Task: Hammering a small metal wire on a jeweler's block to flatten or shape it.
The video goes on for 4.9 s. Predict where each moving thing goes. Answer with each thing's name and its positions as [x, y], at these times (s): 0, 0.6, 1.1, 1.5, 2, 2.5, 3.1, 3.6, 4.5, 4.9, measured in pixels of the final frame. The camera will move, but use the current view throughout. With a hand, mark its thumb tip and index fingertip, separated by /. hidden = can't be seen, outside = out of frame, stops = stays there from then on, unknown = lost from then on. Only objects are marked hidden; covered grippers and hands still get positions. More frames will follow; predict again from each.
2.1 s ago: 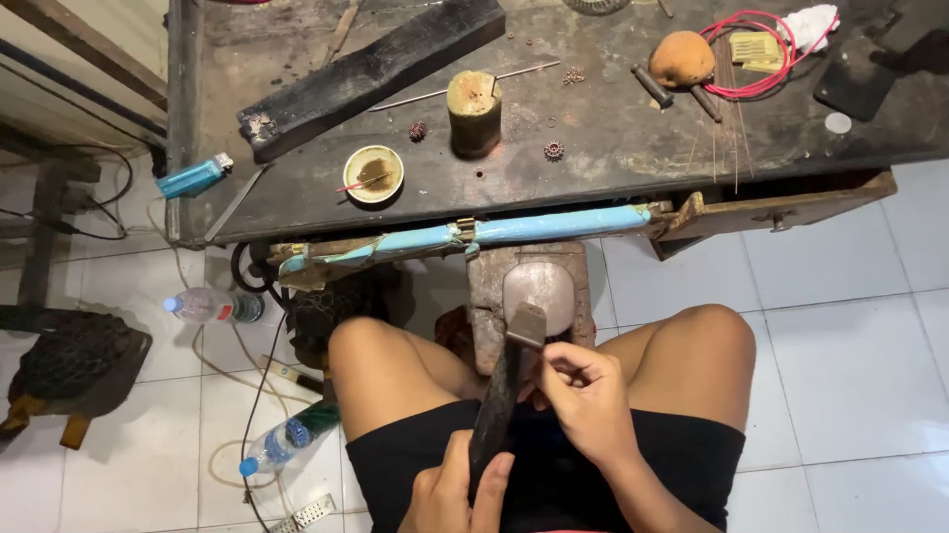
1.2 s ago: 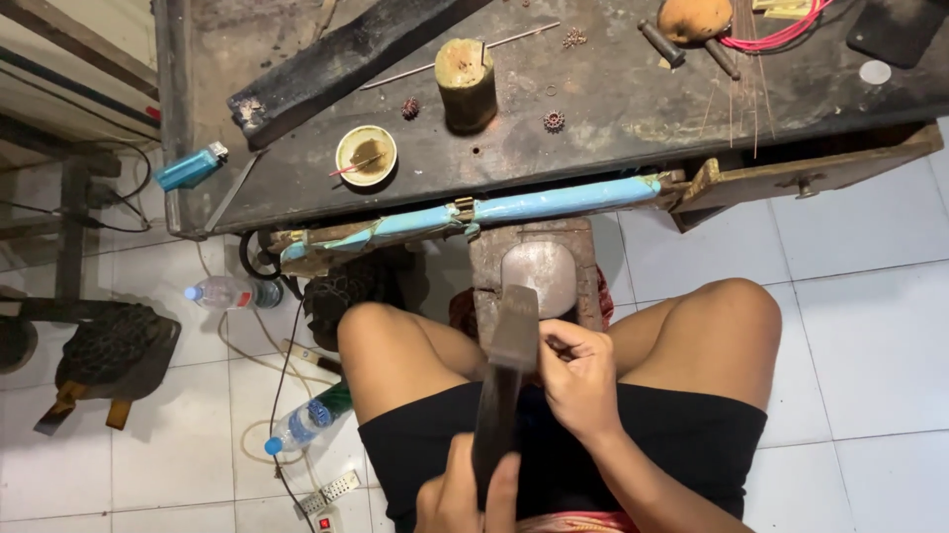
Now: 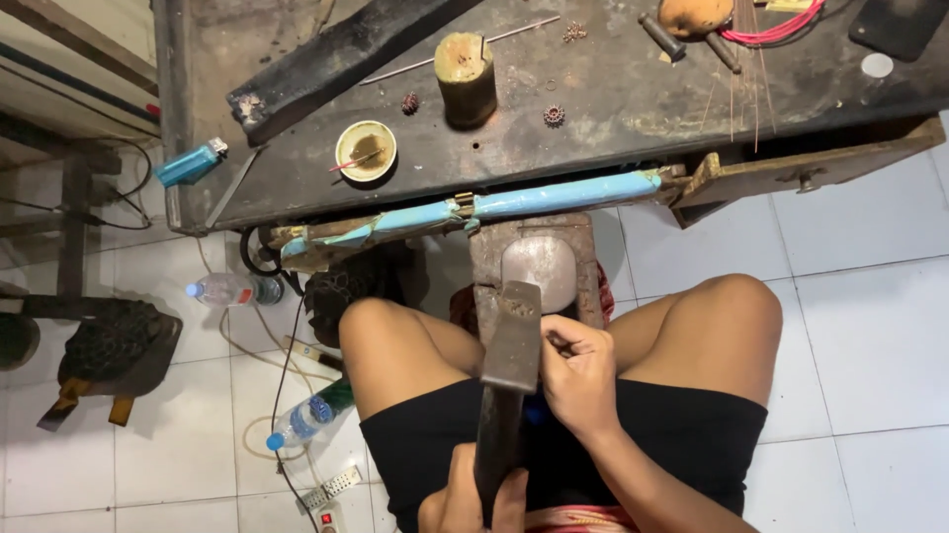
dark-handled steel hammer: [501, 409] [502, 406] [504, 382] [508, 386] [507, 378] [512, 374] [470, 370] [475, 371] stops
left hand: [510, 466]/[512, 473] [514, 464]/[510, 471] [512, 451]/[509, 455] [517, 449]/[509, 458] [515, 442]/[504, 448] [518, 441]/[511, 446] [479, 422]/[457, 409] [481, 418]/[457, 403] [482, 416]/[470, 427] [482, 416]/[472, 426]
right hand: [534, 329]/[517, 346] [535, 328]/[517, 345] [531, 327]/[522, 356] [532, 330]/[523, 357] [531, 330]/[524, 365] [526, 327]/[534, 377] [534, 325]/[522, 347] [542, 322]/[527, 349] [541, 324]/[528, 343] [553, 338]/[550, 336]

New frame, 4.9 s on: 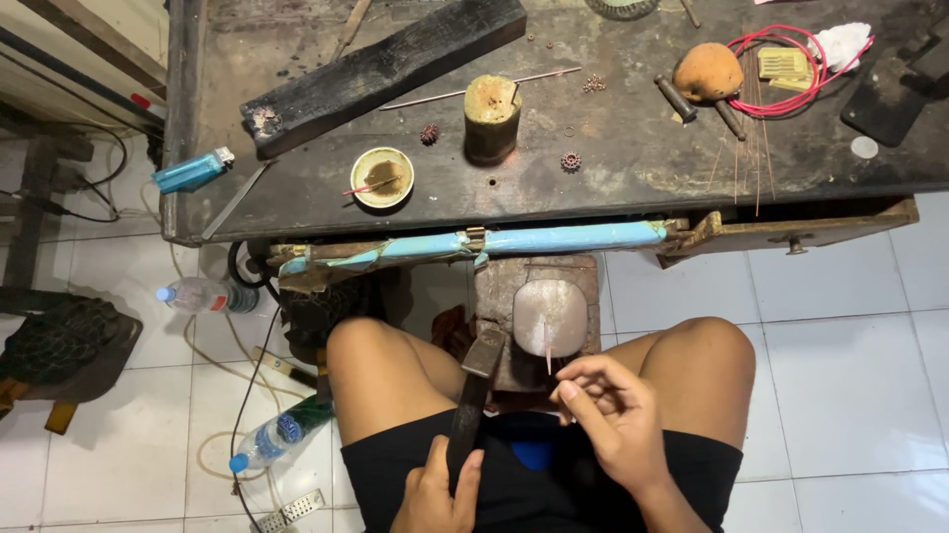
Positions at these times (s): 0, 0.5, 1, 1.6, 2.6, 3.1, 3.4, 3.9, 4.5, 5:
dark-handled steel hammer: [472, 400] [469, 402] [517, 388] [520, 388] [478, 422] [481, 417] [482, 416] stops
short copper wire: [547, 352] [550, 350] hidden hidden [548, 342] [550, 344] [545, 340] [542, 342] [542, 343] [572, 198]
left hand: [476, 455]/[462, 464] [474, 455]/[465, 479] [500, 480]/[503, 433] [512, 470]/[515, 417] [492, 459]/[486, 470] [489, 456]/[487, 462] [489, 457]/[485, 459] [490, 456]/[487, 469] [490, 454]/[485, 469] [481, 449]/[477, 434]
right hand: [562, 385]/[558, 383] [546, 375]/[549, 383] [547, 351]/[546, 405] [548, 355]/[553, 414] [546, 376]/[544, 385] [541, 376]/[564, 361] [547, 368]/[560, 360] [545, 369]/[562, 362] [555, 364]/[563, 364] [589, 209]/[591, 215]

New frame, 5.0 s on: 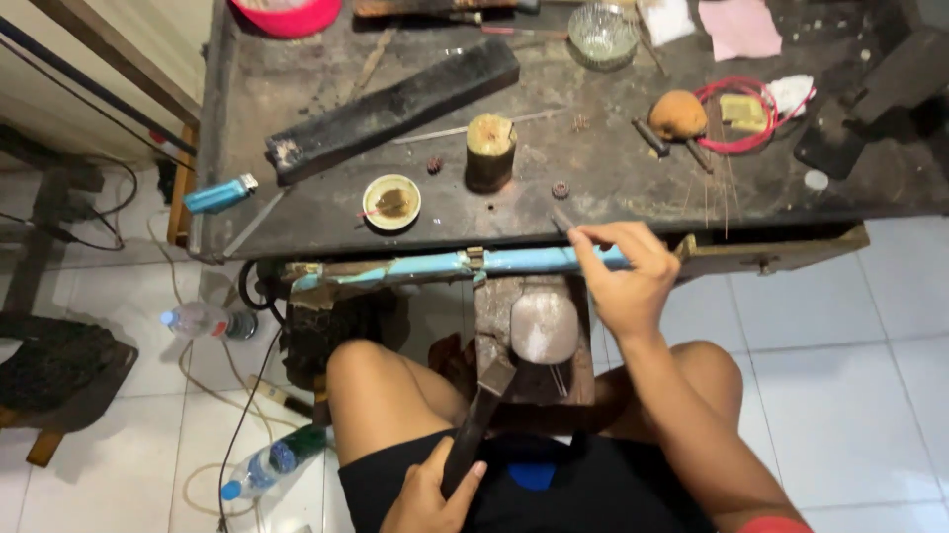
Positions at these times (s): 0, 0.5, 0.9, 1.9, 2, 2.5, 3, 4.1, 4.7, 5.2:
dark-handled steel hammer: [477, 420] [481, 416] [481, 416] [480, 435] [479, 435] [478, 443] [499, 418] [498, 417] [505, 418] [493, 446]
short copper wire: [562, 218] [542, 207] [532, 209] stops
short copper wire: [560, 381] [560, 381] [560, 381] [560, 381] [560, 381] [535, 361] hidden hidden hidden hidden
left hand: [480, 456]/[476, 445] [485, 461]/[480, 474] [488, 468]/[483, 476] [495, 474]/[488, 451] [492, 473]/[490, 451] [488, 507]/[474, 460] [507, 478]/[497, 444] [512, 475]/[499, 478] [519, 484]/[502, 501] unknown
right hand: [577, 229]/[579, 234] [542, 227]/[547, 230] [598, 338]/[599, 333] [575, 387]/[570, 376] [581, 384]/[571, 375] [545, 376]/[528, 384] [537, 390]/[526, 409] [529, 377]/[523, 385] [524, 382]/[514, 391] [511, 396]/[503, 394]

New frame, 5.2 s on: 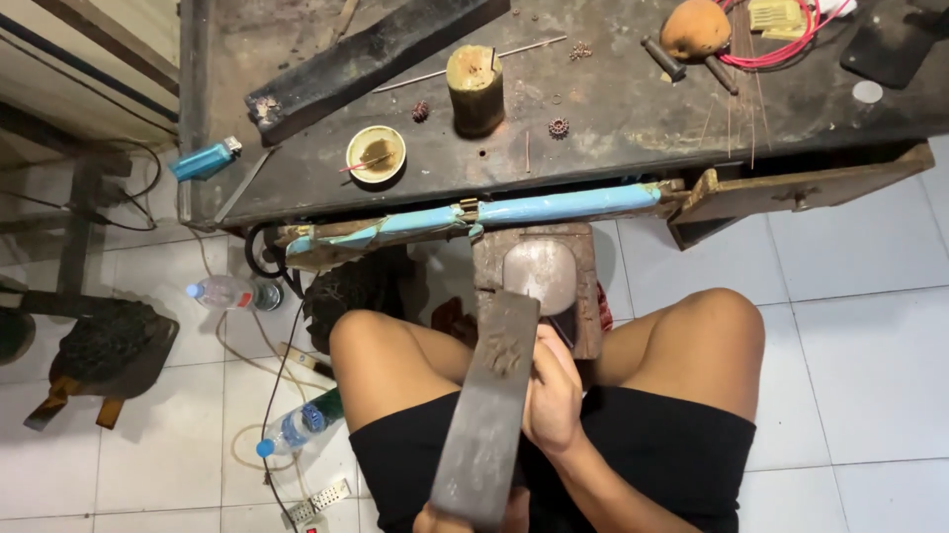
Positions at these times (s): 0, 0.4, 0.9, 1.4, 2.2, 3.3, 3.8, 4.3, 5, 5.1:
dark-handled steel hammer: [489, 405] [478, 430] [495, 393] [506, 379] [502, 375] [510, 382] [467, 431] [509, 376] [510, 374] [503, 393]
right hand: [512, 354]/[503, 352] [531, 341]/[516, 351] [524, 344]/[516, 359] [517, 352]/[506, 354] [535, 338]/[522, 353] [539, 337]/[517, 354] [536, 335]/[538, 360] [533, 346]/[534, 369] [540, 341]/[526, 350] [539, 338]/[537, 357]

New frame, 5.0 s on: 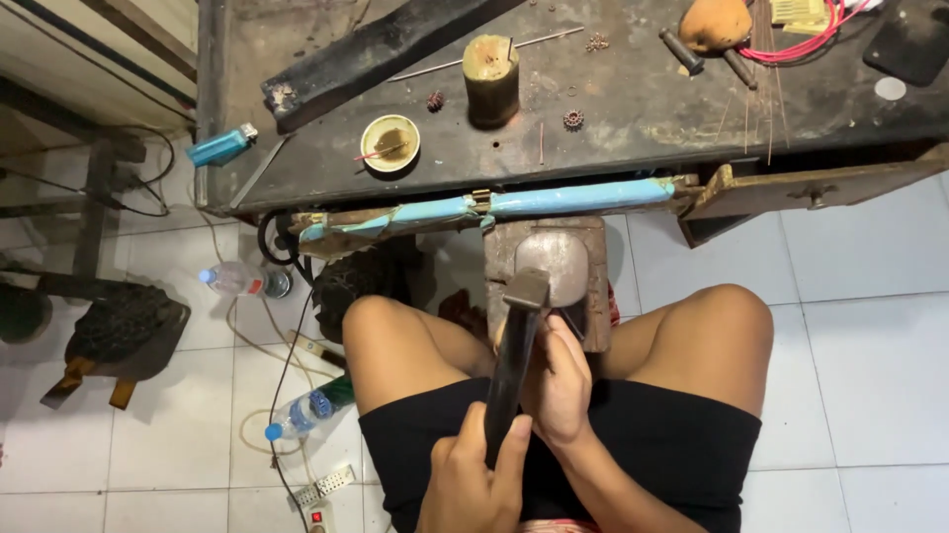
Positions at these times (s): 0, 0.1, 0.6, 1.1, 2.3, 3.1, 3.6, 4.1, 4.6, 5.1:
dark-handled steel hammer: [510, 364] [503, 382] [510, 366] [492, 385] [506, 364] [496, 375] [433, 435] [505, 376] [494, 395] [504, 375]
left hand: [523, 429]/[507, 446] [521, 436]/[508, 468] [522, 425]/[505, 437] [513, 447]/[499, 468] [516, 430]/[501, 451] [521, 459]/[506, 466] outside/[444, 531] [518, 437]/[503, 450] [522, 472]/[490, 450] [518, 437]/[503, 463]

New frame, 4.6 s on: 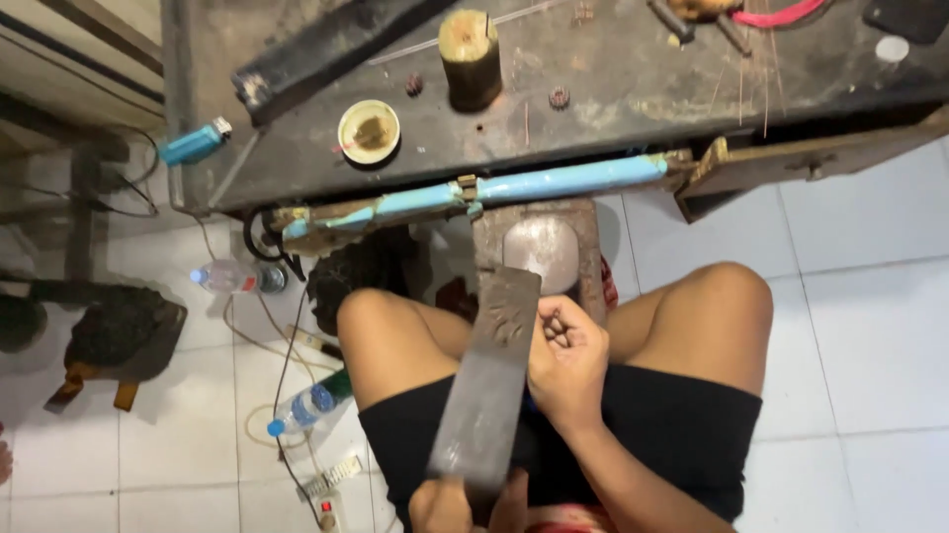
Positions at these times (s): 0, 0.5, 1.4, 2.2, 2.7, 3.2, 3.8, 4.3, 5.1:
dark-handled steel hammer: [486, 388] [495, 368] [499, 363] [493, 372] [502, 367] [499, 385] [499, 372] [500, 360] [499, 380]
left hand: [516, 465]/[484, 444] [510, 430]/[497, 457] [515, 436]/[497, 440] [534, 451]/[514, 447] [517, 434]/[493, 449] [516, 440]/[496, 460] [516, 431]/[496, 457] [511, 423]/[494, 444] [515, 434]/[490, 455]

